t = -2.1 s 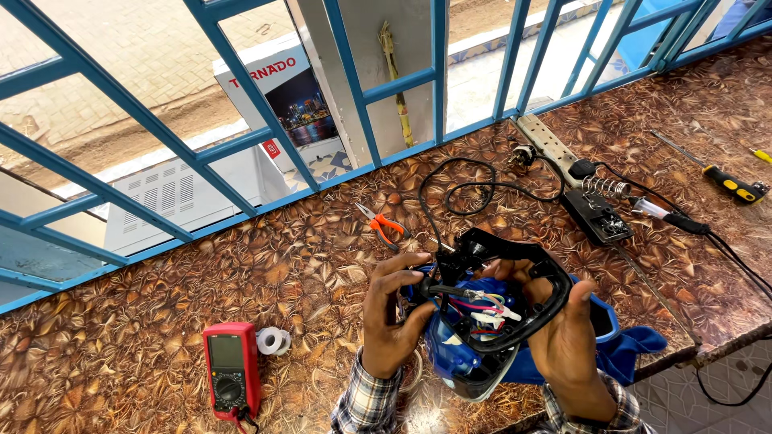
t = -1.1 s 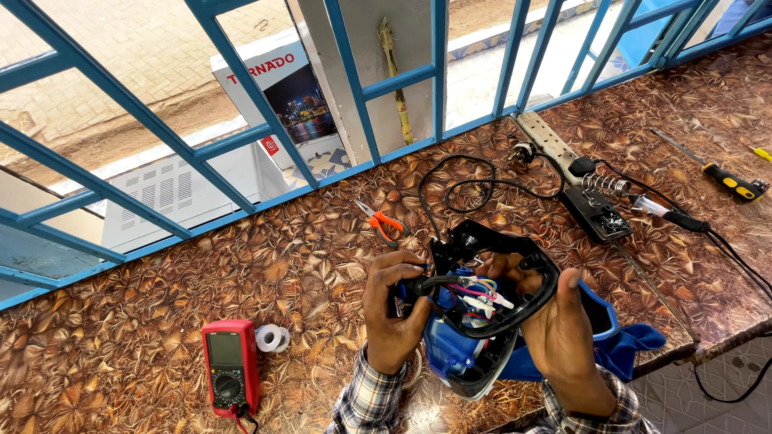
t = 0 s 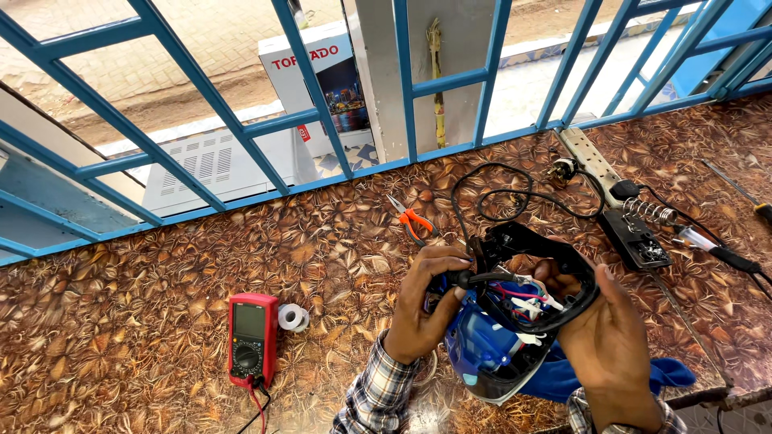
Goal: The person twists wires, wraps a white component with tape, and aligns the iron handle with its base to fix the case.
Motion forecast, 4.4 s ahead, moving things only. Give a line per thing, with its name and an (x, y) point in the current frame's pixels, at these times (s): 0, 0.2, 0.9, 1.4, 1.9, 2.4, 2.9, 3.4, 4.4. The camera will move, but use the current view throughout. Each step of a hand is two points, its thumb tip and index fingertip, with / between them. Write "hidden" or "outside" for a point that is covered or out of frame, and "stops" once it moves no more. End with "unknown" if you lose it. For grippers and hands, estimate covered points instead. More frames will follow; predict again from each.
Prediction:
black plastic iron handle frame: (538, 275) (538, 275) (543, 273) (542, 278) (562, 289) (567, 297) (556, 300) stops
left hand: (462, 288)/(466, 266) (458, 284)/(465, 263) (469, 273)/(451, 257) (462, 273)/(441, 263) (463, 275)/(442, 264) (464, 274)/(442, 265) (465, 277)/(447, 268) (460, 284)/(457, 272) (460, 301)/(461, 260)
right hand: (603, 267)/(553, 250) (605, 266)/(554, 252) (611, 265)/(560, 249) (585, 267)/(564, 242) (597, 258)/(567, 249) (585, 243)/(561, 254) (568, 242)/(551, 255) (565, 238)/(546, 249) (555, 239)/(545, 249)

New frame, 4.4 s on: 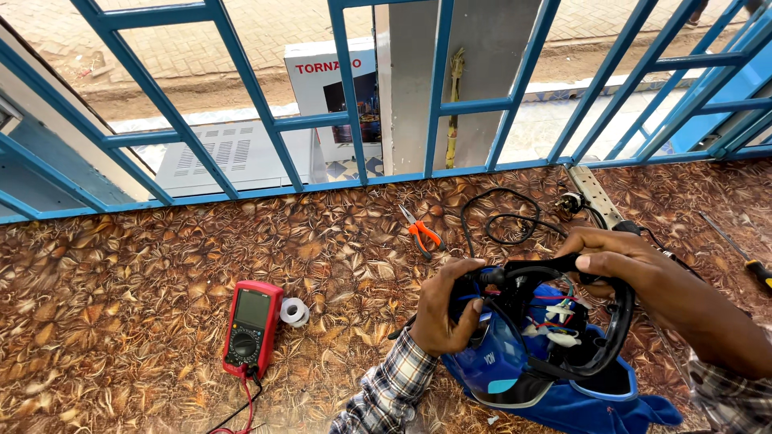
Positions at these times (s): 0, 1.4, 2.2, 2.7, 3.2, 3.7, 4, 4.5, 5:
blue steam iron: (507, 345) (518, 343) (521, 341) (521, 341) (522, 331) (529, 333) (533, 333) (529, 332) (520, 335)
black plastic iron handle frame: (569, 313) (556, 330) (554, 334) (552, 329) (557, 309) (576, 312) (583, 302) (571, 304) (567, 304)
right hand: (572, 257)/(559, 266) (571, 283)/(540, 277) (574, 277)/(540, 279) (574, 273)/(540, 273) (574, 260)/(542, 259) (577, 285)/(546, 270) (582, 270)/(535, 257) (569, 274)/(526, 254) (561, 273)/(522, 259)

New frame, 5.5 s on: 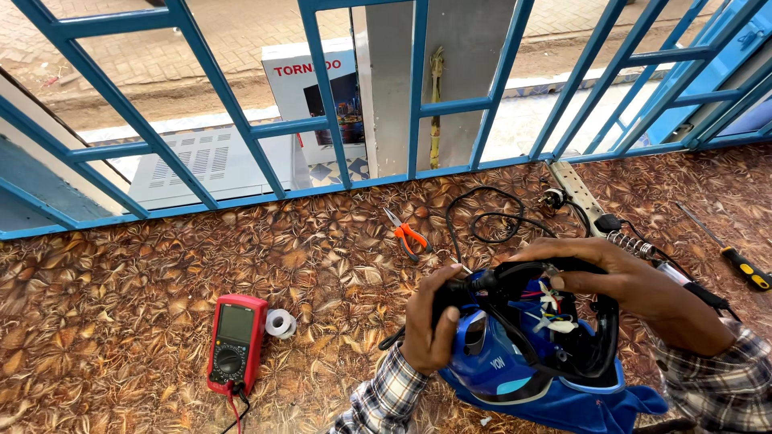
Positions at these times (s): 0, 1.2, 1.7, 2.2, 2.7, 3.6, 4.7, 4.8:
blue steam iron: (507, 345) (515, 353) (522, 355) (517, 355) (516, 364) (507, 365) stops
black plastic iron handle frame: (561, 313) (580, 334) (593, 341) (588, 332) (590, 352) (559, 330) (554, 321) (548, 320)
left hand: (455, 308)/(462, 270) (462, 300)/(467, 285) (466, 301)/(472, 284) (460, 298)/(465, 281) (471, 304)/(464, 276) (461, 301)/(458, 294) (458, 302)/(452, 294) (456, 302)/(451, 294)
right hand: (550, 284)/(511, 262) (539, 289)/(499, 285) (524, 288)/(498, 300) (511, 294)/(505, 294) (499, 317)/(522, 304) (541, 352)/(522, 267) (541, 376)/(518, 282) (533, 380)/(510, 283)

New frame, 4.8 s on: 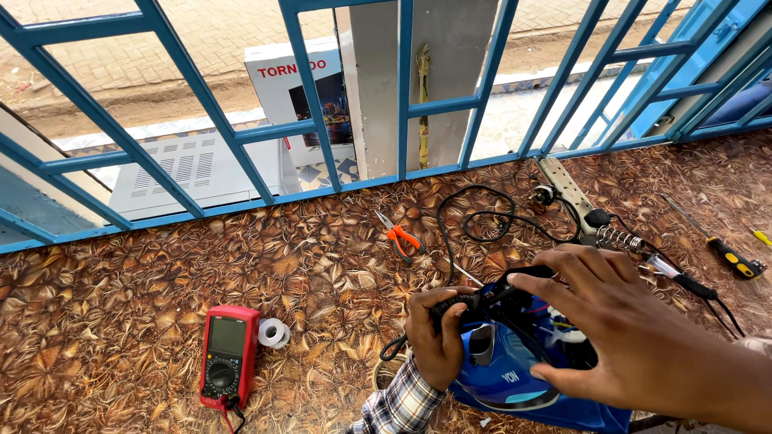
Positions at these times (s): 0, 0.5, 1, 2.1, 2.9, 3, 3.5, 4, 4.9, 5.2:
blue steam iron: (513, 362) (502, 357) (497, 359) (506, 330) (491, 324) (492, 326) (494, 338) (508, 375) (527, 351) (536, 347)
black plastic iron handle frame: (550, 318) (535, 316) (523, 320) (531, 294) (511, 274) (513, 275) (528, 309) (534, 375) (546, 345) (563, 339)
left hand: (457, 303)/(451, 295) (446, 296)/(442, 289) (438, 297)/(438, 289) (468, 291)/(456, 261) (456, 270)/(447, 253) (462, 271)/(448, 252) (460, 293)/(453, 260) (456, 327)/(474, 279) (479, 300)/(488, 256) (487, 301)/(488, 254)
right hand: (537, 380)/(510, 283) (517, 372)/(491, 286) (511, 371)/(480, 296) (538, 301)/(500, 267) (534, 327)/(531, 319) (538, 330)/(542, 322) (547, 379)/(528, 353) (594, 376)/(530, 329) (604, 340)/(560, 290) (610, 333)/(569, 292)

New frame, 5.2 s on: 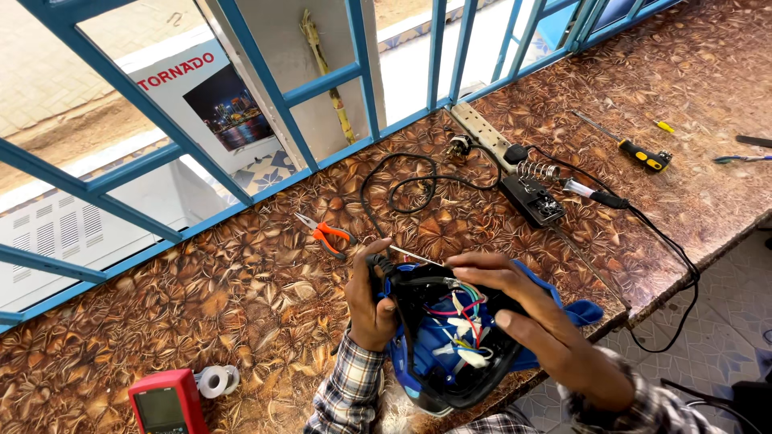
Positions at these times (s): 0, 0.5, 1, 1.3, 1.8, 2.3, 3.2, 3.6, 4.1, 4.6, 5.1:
blue steam iron: (440, 340) (448, 345) (442, 339) (438, 335) (438, 336) (445, 353) (445, 345) (441, 348) (435, 347) (438, 356) (441, 355)
black plastic iron handle frame: (456, 332) (490, 324) (492, 311) (489, 292) (489, 290) (509, 322) (513, 307) (509, 298) (504, 302) (512, 315) (514, 317)
left hand: (383, 306)/(387, 243) (414, 307)/(399, 245) (436, 294)/(407, 243) (443, 291)/(407, 237) (443, 299)/(413, 239) (440, 317)/(428, 292) (452, 307)/(446, 275) (446, 303)/(444, 276) (449, 299)/(448, 277) (457, 276)/(473, 266) (456, 279)/(459, 267)
right hand: (498, 312)/(455, 276) (505, 296)/(501, 297) (504, 317)/(480, 256) (483, 313)/(467, 240) (489, 306)/(471, 234) (496, 296)/(474, 270) (499, 281)/(477, 273) (491, 277)/(465, 267) (489, 282)/(461, 268) (491, 291)/(461, 267) (495, 295)/(464, 263)

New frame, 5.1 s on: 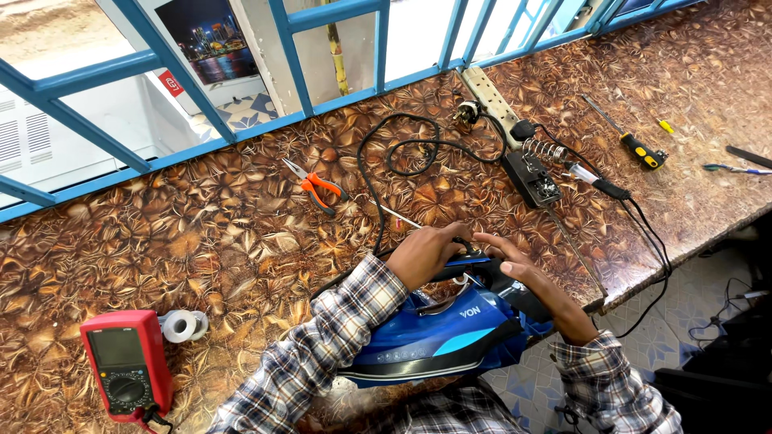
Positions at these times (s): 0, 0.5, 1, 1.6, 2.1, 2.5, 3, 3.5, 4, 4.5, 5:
blue steam iron: (439, 323) (441, 326) (438, 331) (440, 331) (441, 333) (441, 339) (441, 339) (444, 338) (442, 336) (444, 339) (437, 342)
black plastic iron handle frame: (521, 293) (526, 297) (531, 298) (528, 298) (528, 300) (531, 315) (533, 316) (533, 314) (532, 311) (529, 316) (519, 316)
left hand: (464, 249)/(468, 237) (464, 283)/(446, 264) (471, 286)/(452, 265) (471, 285)/(447, 267) (470, 285)/(444, 268) (464, 300)/(450, 272) (461, 301)/(452, 270) (464, 299)/(455, 269) (465, 298)/(454, 271) (466, 299)/(459, 271) (458, 297)/(450, 267)
right hand: (507, 270)/(474, 233) (510, 268)/(474, 232) (522, 268)/(472, 236) (513, 270)/(464, 242) (515, 265)/(475, 238) (522, 278)/(480, 244) (522, 280)/(478, 245) (519, 276)/(475, 244) (511, 272)/(472, 239) (501, 276)/(468, 242) (486, 269)/(455, 231)

